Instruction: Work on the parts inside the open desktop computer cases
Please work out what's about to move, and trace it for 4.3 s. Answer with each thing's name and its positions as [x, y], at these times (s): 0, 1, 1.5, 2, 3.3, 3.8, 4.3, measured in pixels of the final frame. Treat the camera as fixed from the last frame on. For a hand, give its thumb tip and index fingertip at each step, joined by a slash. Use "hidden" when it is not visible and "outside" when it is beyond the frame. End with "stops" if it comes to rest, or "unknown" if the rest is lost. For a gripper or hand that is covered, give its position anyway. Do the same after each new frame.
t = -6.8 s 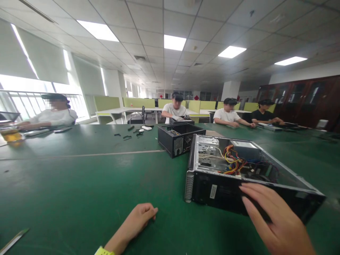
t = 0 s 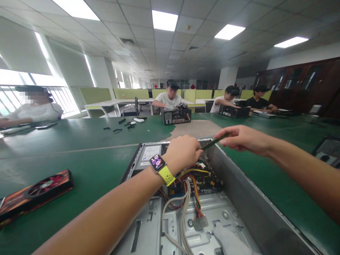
green RAM stick: [214, 142] [215, 162] hidden hidden hidden hidden hidden
left hand: [204, 151]/[197, 154] [201, 221]/[202, 210] [202, 236]/[203, 228] [185, 222]/[187, 205] [193, 195]/[192, 193] unknown

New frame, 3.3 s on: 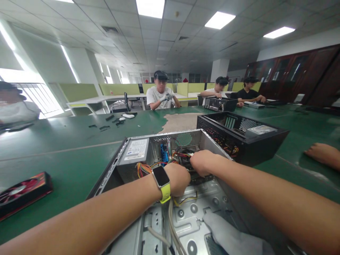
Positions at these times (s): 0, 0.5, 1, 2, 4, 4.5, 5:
open computer case with silver interior: [178, 195] [178, 195] [178, 195] [178, 195] [157, 174] [157, 116] [157, 116]

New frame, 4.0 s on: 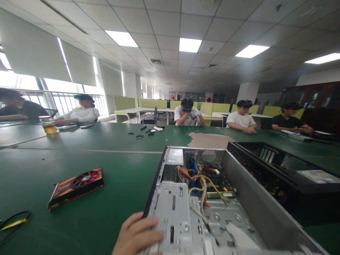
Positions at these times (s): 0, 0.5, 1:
open computer case with silver interior: [207, 202] [194, 138] [194, 138]
left hand: [160, 243]/[162, 222] [191, 191]/[188, 184] [179, 195]/[176, 198]

